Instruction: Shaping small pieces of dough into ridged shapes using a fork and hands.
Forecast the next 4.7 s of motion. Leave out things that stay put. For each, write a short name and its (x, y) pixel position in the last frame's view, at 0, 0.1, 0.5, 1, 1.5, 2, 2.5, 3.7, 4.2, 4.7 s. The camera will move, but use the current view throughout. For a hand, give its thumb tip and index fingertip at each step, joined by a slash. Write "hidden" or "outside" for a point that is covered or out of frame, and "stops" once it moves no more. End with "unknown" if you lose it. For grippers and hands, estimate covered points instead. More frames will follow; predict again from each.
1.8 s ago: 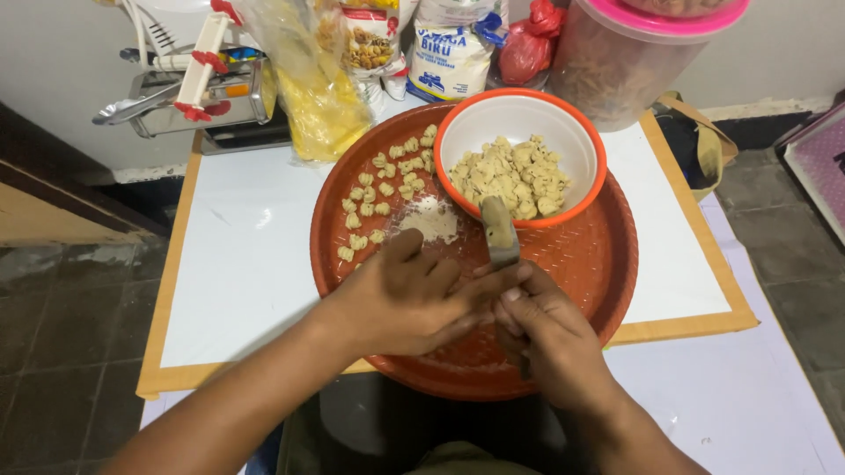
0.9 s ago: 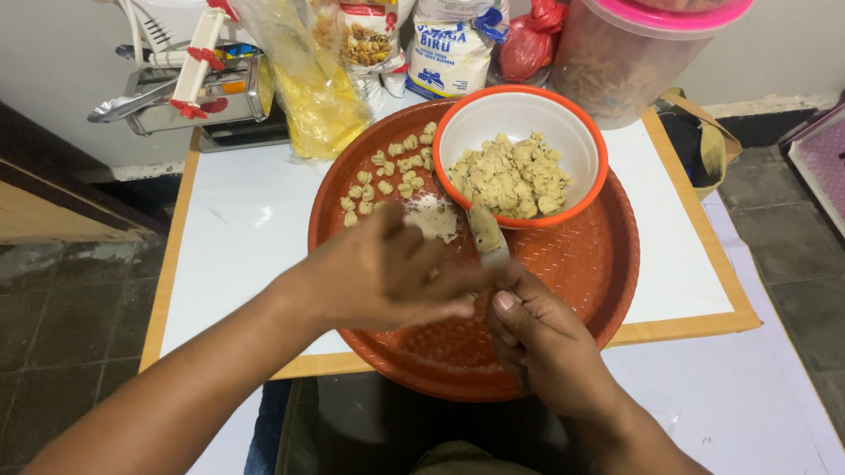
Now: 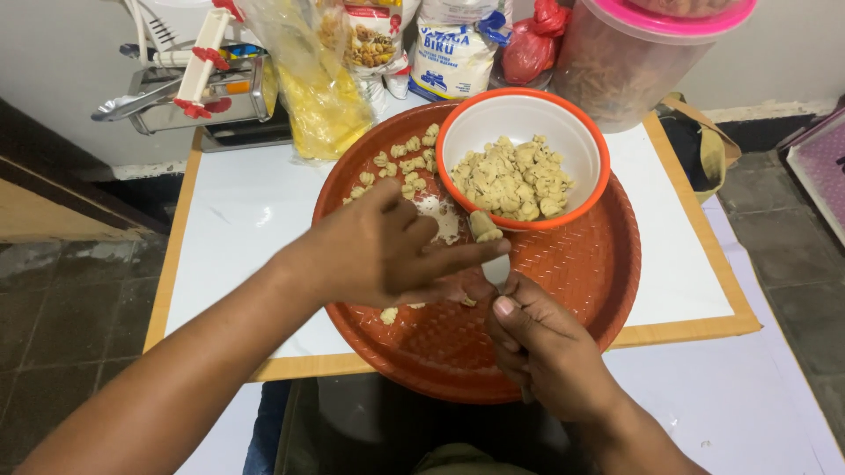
metal fork: (499, 281) (499, 280) (495, 281) (492, 284) (497, 288) (510, 280) (519, 238) (575, 146) (571, 166) (557, 183)
small dough piece: (483, 228) (483, 225) (478, 221) (472, 217) (468, 237) (475, 242) (468, 226) (438, 298) stops
left hand: (469, 294)/(505, 244) (462, 282)/(501, 240) (466, 273)/(490, 216) (465, 240)/(480, 205) (466, 262)/(481, 225) (471, 262)/(489, 224) (461, 239)/(464, 215) (442, 279)/(448, 273) (466, 249)/(476, 230) (488, 187)/(489, 149)
right hand: (501, 301)/(507, 322) (501, 301)/(512, 322) (500, 305)/(469, 304) (498, 308)/(466, 304) (506, 306)/(472, 298) (519, 292)/(495, 275) (554, 272)/(530, 250) (595, 148)/(589, 143) (601, 163)/(586, 168) (574, 190)/(569, 203)

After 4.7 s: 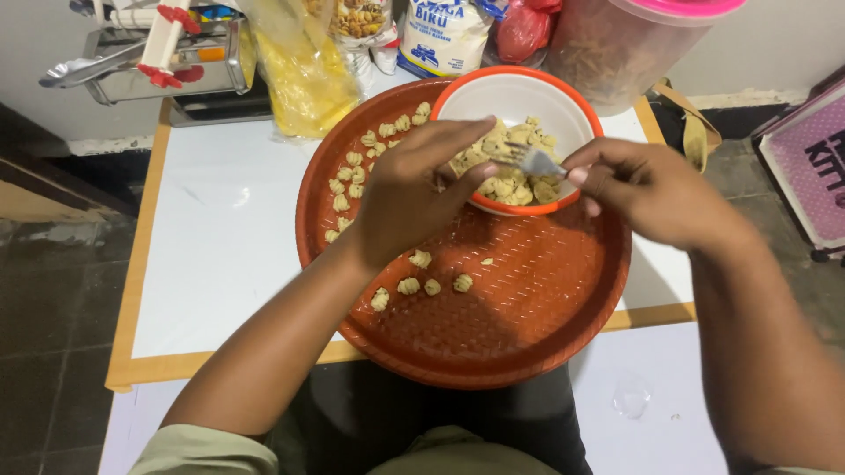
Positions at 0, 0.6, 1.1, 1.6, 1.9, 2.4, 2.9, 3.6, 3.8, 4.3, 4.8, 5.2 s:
metal fork: (554, 168) (496, 182) (473, 186) (478, 184) (475, 175) (438, 236) (443, 228) (516, 260) (518, 275) (511, 285) (505, 282) (518, 235)
small dough piece: (499, 149) (457, 144) (450, 150) (457, 144) (458, 134) (417, 207) (408, 197) (477, 248) (470, 264) (448, 270) (460, 267) (480, 216)
left hand: (488, 171)/(491, 130) (456, 158)/(468, 113) (438, 171)/(450, 117) (442, 169)/(468, 133) (426, 153)/(455, 116) (342, 132)/(482, 99) (346, 101)/(457, 110) (482, 278)/(503, 233) (483, 294)/(500, 259) (485, 303)/(499, 271) (478, 294)/(489, 259) (461, 216)/(467, 190)
right hand: (572, 175)/(566, 188) (513, 188)/(501, 198) (490, 191)/(475, 208) (495, 189)/(482, 211) (488, 183)/(475, 208) (442, 244)/(436, 268) (459, 234)/(453, 245) (529, 257)/(543, 294) (527, 273)/(547, 308) (519, 281)/(532, 316) (514, 279)/(528, 315) (525, 236)/(533, 273)

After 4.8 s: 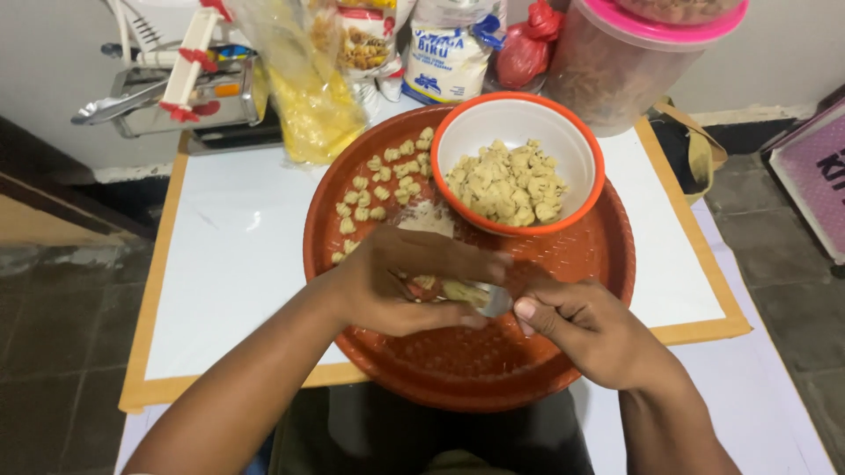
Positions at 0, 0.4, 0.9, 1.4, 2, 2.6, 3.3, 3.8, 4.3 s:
metal fork: (510, 305) (522, 257) (502, 258) (538, 267) (528, 256) (513, 256) (506, 263) (506, 254) (500, 131)
small dough piece: (463, 292) (483, 240) (459, 247) (510, 257) (497, 246) (482, 245) (480, 253) (474, 242) (474, 91)
left hand: (481, 319)/(491, 285) (464, 241)/(468, 216) (413, 191)/(421, 168) (424, 196)/(432, 180) (421, 195)/(425, 175) (420, 186)/(423, 168) (426, 190)/(427, 175) (422, 180)/(427, 166) (408, 121)/(419, 101)
right hand: (519, 303)/(534, 338) (528, 259)/(538, 295) (517, 264)/(502, 258) (565, 297)/(539, 263) (568, 282)/(526, 253) (545, 281)/(510, 257) (537, 284)/(501, 265) (539, 281)/(505, 261) (505, 165)/(486, 165)

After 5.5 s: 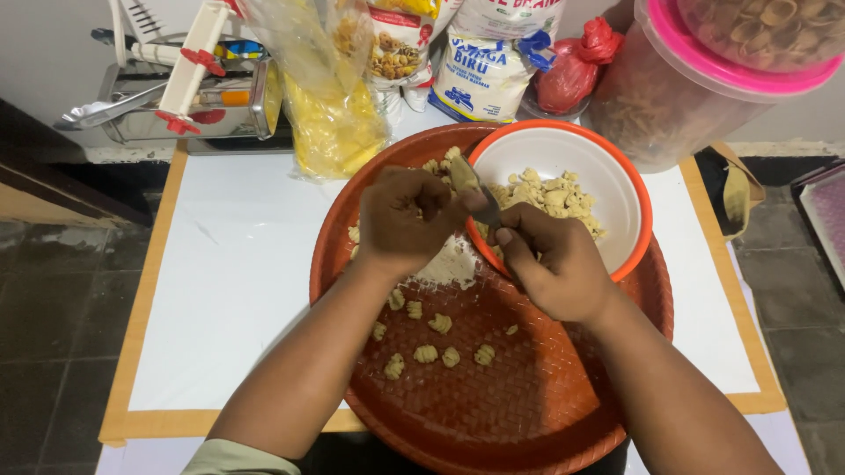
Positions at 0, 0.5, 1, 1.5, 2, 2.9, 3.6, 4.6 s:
metal fork: (494, 220) (518, 243) (526, 404) (508, 408) (529, 402) (525, 415) (642, 227) (593, 274)
small dough piece: (463, 177) (479, 200) (491, 359) (480, 370) (497, 350) (474, 346) (369, 322) hidden
left hand: (468, 190)/(450, 215) (494, 218)/(481, 222) (495, 399)/(500, 391) (484, 383)/(478, 384) (502, 361)/(500, 353) (475, 344)/(492, 374) (387, 324)/(388, 300) (557, 291)/(566, 261)
right hand: (506, 232)/(494, 244) (532, 259)/(518, 267) (534, 416)/(545, 442) (519, 419)/(515, 434) (538, 414)/(538, 433) (536, 429)/(530, 435) (689, 238)/(659, 224) (611, 272)/(595, 275)

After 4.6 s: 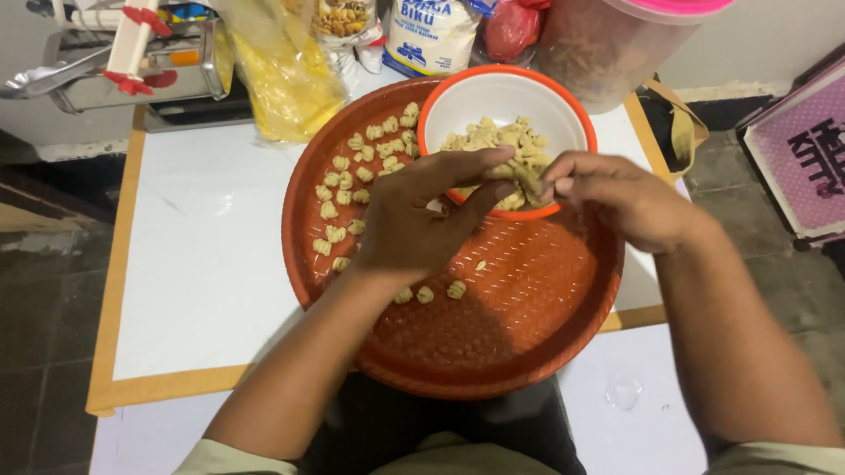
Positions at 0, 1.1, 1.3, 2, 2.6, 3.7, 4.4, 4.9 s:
metal fork: (544, 193) (526, 238) (525, 243) (530, 234) (580, 237) (545, 87) (544, 41) (537, 49)
small dough piece: (508, 172) (486, 257) (486, 257) (489, 257) (523, 241) hidden hidden (495, 183)
left hand: (503, 190)/(505, 155) (477, 252)/(492, 249) (474, 248)/(488, 249) (473, 255)/(488, 252) (497, 257)/(501, 251) (500, 205)/(521, 186) (482, 152)/(515, 142) (490, 179)/(494, 167)
right hand: (559, 188)/(546, 194) (551, 251)/(538, 238) (556, 254)/(540, 243) (567, 241)/(564, 234) (596, 241)/(576, 249) (530, 97)/(538, 59) (506, 67)/(515, 44) (530, 65)/(523, 56)

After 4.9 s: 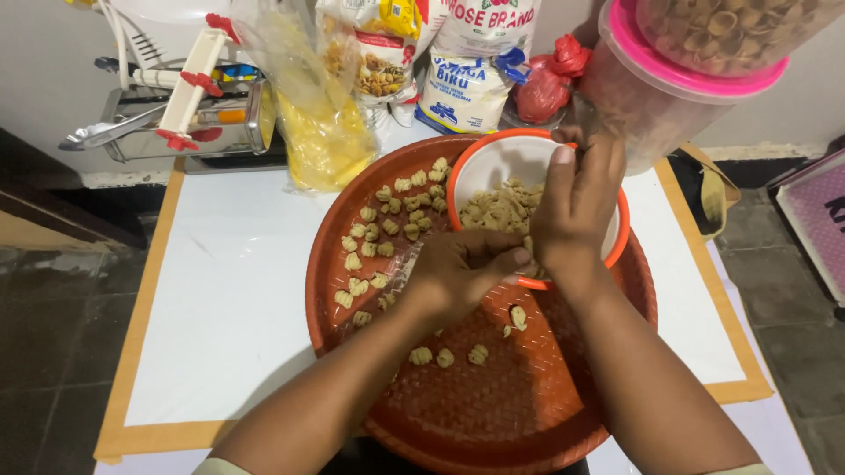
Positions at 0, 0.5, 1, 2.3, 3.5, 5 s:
metal fork: (577, 132) (546, 146) (523, 159) (479, 187) (479, 201) (496, 221)
small dough piece: (527, 256) (473, 200) hidden (428, 176) (443, 178) (477, 221)
left hand: (522, 251)/(525, 237) (457, 175)/(492, 200) (440, 182)/(458, 189) (394, 162)/(422, 196) (444, 186)/(438, 144) (483, 230)/(483, 214)
right hand: (570, 149)/(562, 135) (547, 164)/(524, 155) (534, 166)/(507, 167) (490, 196)/(482, 186) (494, 199)/(478, 208) (493, 219)/(529, 248)

